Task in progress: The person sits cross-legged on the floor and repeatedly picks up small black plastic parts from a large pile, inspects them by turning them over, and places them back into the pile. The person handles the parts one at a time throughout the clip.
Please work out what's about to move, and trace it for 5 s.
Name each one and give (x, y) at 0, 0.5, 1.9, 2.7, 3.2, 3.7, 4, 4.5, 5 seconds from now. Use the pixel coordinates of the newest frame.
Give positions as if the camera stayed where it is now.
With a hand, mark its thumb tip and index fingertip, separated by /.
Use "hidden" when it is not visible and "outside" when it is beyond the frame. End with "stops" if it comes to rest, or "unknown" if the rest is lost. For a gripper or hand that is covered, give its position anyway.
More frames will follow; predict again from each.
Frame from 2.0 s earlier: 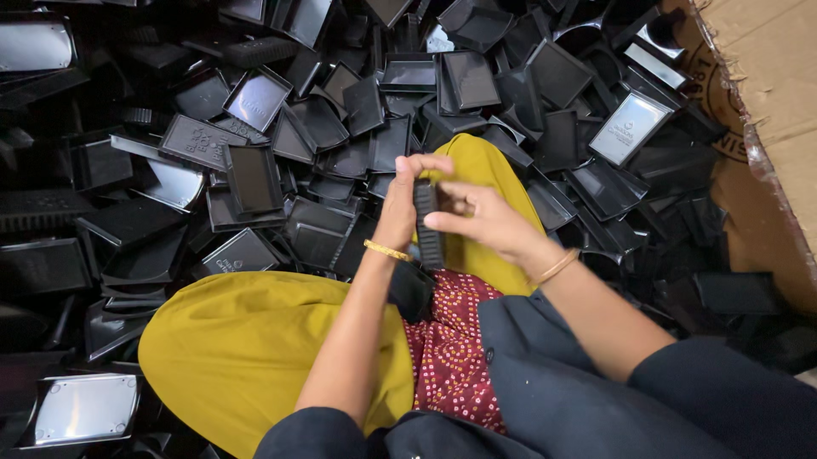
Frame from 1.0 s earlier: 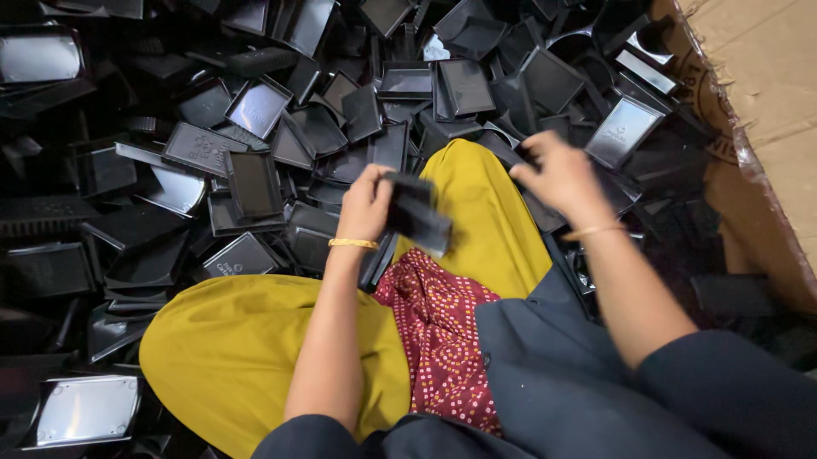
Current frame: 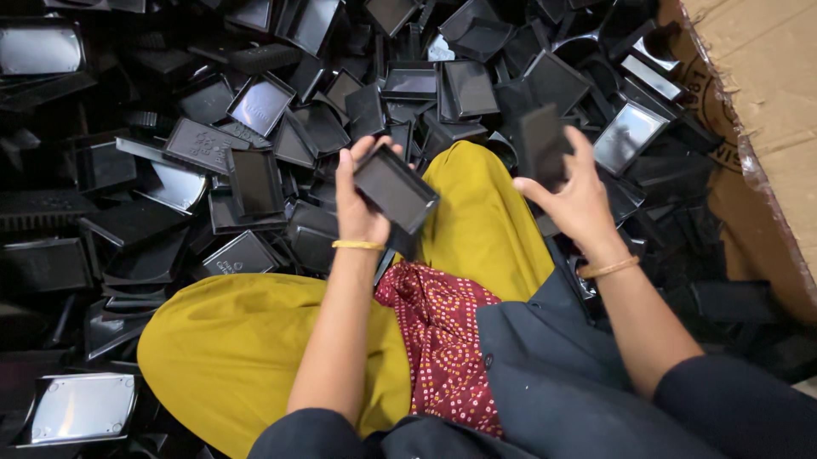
black plastic lid: (543, 147) (433, 209) hidden hidden hidden hidden hidden hidden hidden
black ribbed plastic case half: hidden hidden hidden (393, 240) (380, 171) (399, 191) (407, 201) (416, 211) hidden
black plastic lid: hidden hidden hidden (409, 207) (486, 188) (417, 182) (424, 194) (418, 202) hidden
left hand: (343, 158)/(370, 142) (352, 155)/(401, 148) (350, 158)/(351, 168) (407, 231)/(388, 205) (350, 157)/(361, 138) (364, 158)/(403, 141) (371, 162)/(403, 155) (365, 159)/(377, 179) (321, 176)/(300, 151)
right hand: (513, 192)/(560, 133) (429, 255)/(449, 186) (718, 48)/(674, 45) (409, 202)/(404, 180) (489, 232)/(486, 199) (412, 218)/(419, 165) (424, 220)/(421, 182) (439, 227)/(444, 203) (783, 62)/(763, 34)

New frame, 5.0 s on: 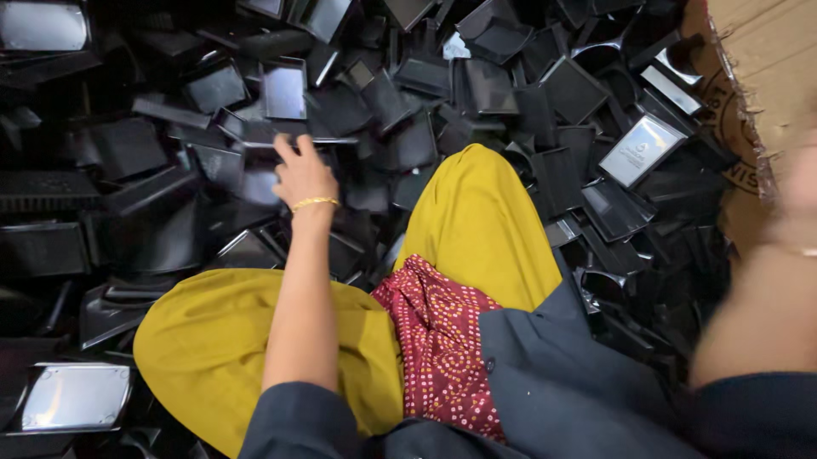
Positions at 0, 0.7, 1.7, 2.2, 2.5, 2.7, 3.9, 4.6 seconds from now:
black ribbed plastic case half: hidden (328, 117) (384, 165) (410, 189) (432, 208) (413, 194) hidden hidden
black plastic lid: hidden (546, 144) (422, 190) (423, 187) (439, 206) (417, 185) hidden hidden
black plastic lid: hidden hidden hidden hidden hidden hidden (404, 157) (421, 145)
left hand: (326, 170)/(306, 143) (323, 145)/(335, 128) (331, 140)/(372, 122) (390, 153)/(408, 142) (409, 154)/(417, 164) (384, 140)/(369, 160) (381, 152)/(362, 144) (333, 140)/(391, 136)
right hand: (811, 83)/(792, 52) (550, 167)/(553, 126) (428, 217)/(430, 161) (415, 220)/(431, 172) (445, 203)/(432, 187) (443, 207)/(436, 186) (436, 162)/(440, 155) (433, 177)/(438, 134)

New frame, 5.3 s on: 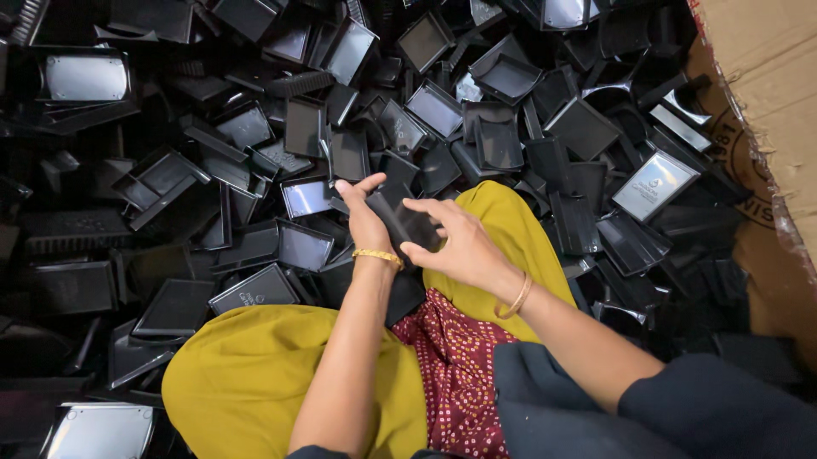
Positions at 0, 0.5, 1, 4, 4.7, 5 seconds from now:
bunch of black plastic parts: hidden hidden hidden outside (260, 25) (262, 26)
left hand: (340, 183)/(383, 178) (346, 179)/(376, 204) (323, 144)/(323, 138) outside outside outside
right hand: (412, 249)/(411, 205) (419, 262)/(418, 230) (813, 48)/(766, 39) unknown

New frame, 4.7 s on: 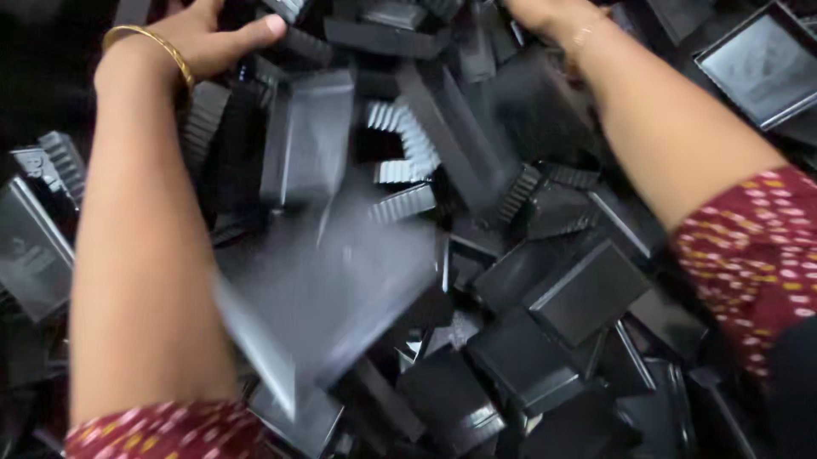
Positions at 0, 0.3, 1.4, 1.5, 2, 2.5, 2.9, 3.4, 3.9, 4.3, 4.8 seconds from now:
bunch of black plastic parts: (389, 115) (397, 123) (503, 440) outside outside outside hidden hidden hidden hidden hidden
left hand: (271, 25)/outside (333, 8)/outside outside/(442, 373) outside/(485, 407) (416, 449)/(410, 397) (344, 364)/(337, 340) outside outside (741, 397)/(805, 393) (763, 400)/outside outside

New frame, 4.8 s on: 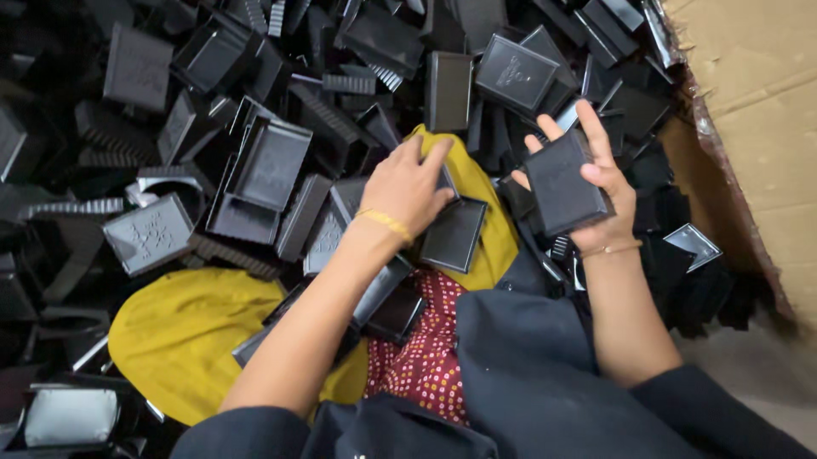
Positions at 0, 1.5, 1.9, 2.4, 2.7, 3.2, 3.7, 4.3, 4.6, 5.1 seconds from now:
black plastic lid: (566, 182) (385, 203) (395, 231) hidden hidden hidden hidden hidden hidden hidden
black ribbed plastic case half: (428, 185) (363, 211) (392, 242) hidden hidden hidden hidden hidden hidden hidden
black embossed plastic case half: (269, 162) (269, 162) (269, 162) (269, 162) (296, 165) (376, 166) (334, 183) (337, 212) (362, 214) (374, 243)
black plastic lid: hidden (418, 193) (418, 193) (418, 193) (418, 193) (423, 184) (426, 177) (453, 164) (378, 205) (377, 251)
left hand: (447, 191)/(446, 140) (308, 191)/(342, 146) (381, 215)/(345, 215) (366, 168)/(335, 167) (345, 164)/(322, 154) (278, 175)/(330, 136) (304, 187)/(294, 144) (269, 171)/(337, 129) (323, 170)/(366, 137) (295, 186)/(342, 204)
right hand: (584, 167)/(582, 99) (385, 259)/(391, 187) (448, 244)/(421, 218) (606, 138)/(611, 135) (513, 217)/(519, 187) (456, 255)/(453, 226) (462, 174)/(460, 136) (452, 212)/(470, 158) (398, 256)/(407, 181) (428, 266)/(412, 225)

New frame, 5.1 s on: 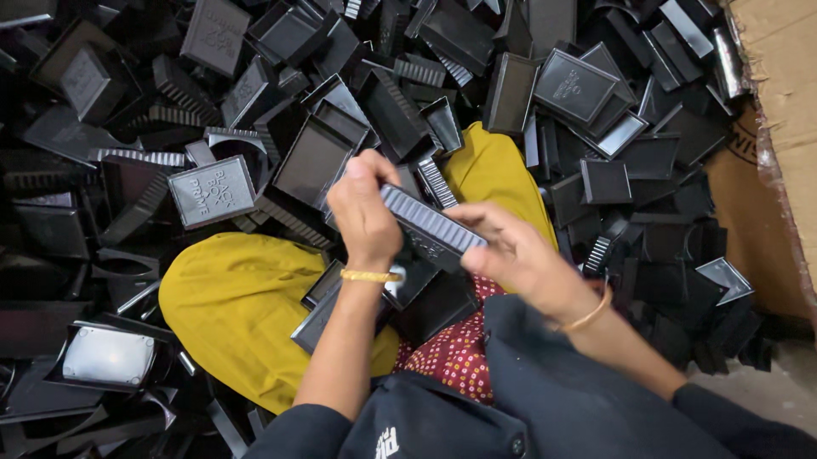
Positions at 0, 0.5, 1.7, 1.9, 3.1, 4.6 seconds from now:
black plastic case half: (408, 210) (408, 210) (410, 197) (407, 191) hidden hidden
black plastic lid: (511, 93) (511, 93) (432, 192) (457, 169) hidden hidden
black ribbed plastic case half: hidden hidden hidden hidden (410, 192) (442, 198)
black plastic lid: hidden hidden (559, 96) (559, 96) (559, 96) (459, 200)
left hand: (357, 163)/(392, 189) (417, 177)/(394, 145) (392, 165)/(391, 134) (364, 159)/(396, 123) (416, 194)/(388, 156) (416, 151)/(428, 148)
right hand: (469, 260)/(455, 218) (777, 102)/(749, 95) (436, 236)/(448, 156) (451, 226)/(471, 147) (763, 58)/(740, 44) (452, 240)/(453, 182)

